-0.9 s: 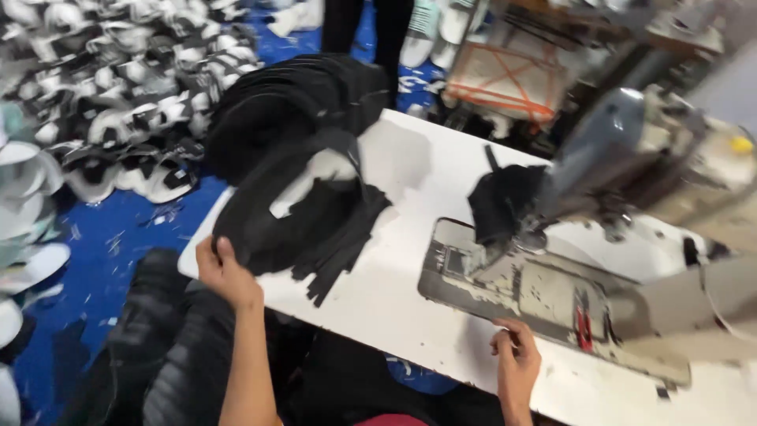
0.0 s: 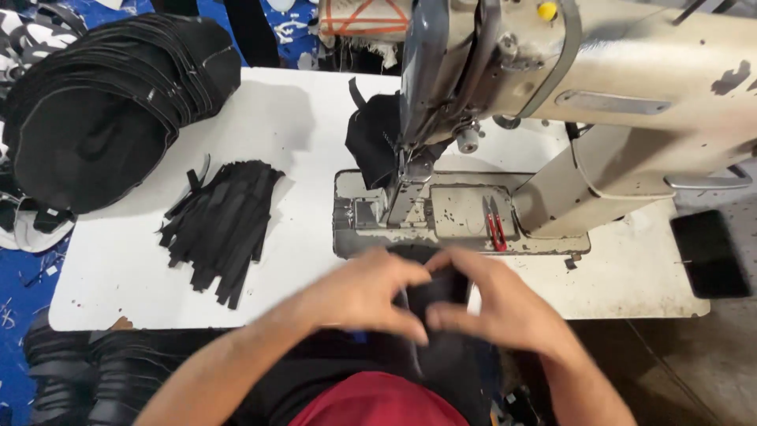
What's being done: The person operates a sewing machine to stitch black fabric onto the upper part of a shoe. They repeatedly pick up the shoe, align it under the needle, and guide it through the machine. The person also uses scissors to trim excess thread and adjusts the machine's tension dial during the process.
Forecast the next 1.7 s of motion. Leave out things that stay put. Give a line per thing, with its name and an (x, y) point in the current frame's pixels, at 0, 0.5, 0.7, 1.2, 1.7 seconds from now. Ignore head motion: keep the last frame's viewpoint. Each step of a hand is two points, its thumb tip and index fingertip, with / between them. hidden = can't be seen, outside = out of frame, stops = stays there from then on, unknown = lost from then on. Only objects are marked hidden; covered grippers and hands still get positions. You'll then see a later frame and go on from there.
black shoe upper: (432, 314) (407, 195) (407, 190) stops
black shoe upper with pull strap: (377, 140) (377, 140) (377, 140) (372, 96) (376, 71)
left hand: (418, 341)/(417, 299) (389, 163)/(380, 155) (386, 149)/(379, 144) (378, 120)/(348, 86) (395, 107)/(378, 70)
right hand: (428, 306)/(431, 259) (427, 169)/(433, 171) (428, 155)/(434, 158) (489, 224)/(499, 221) (485, 121)/(480, 110)

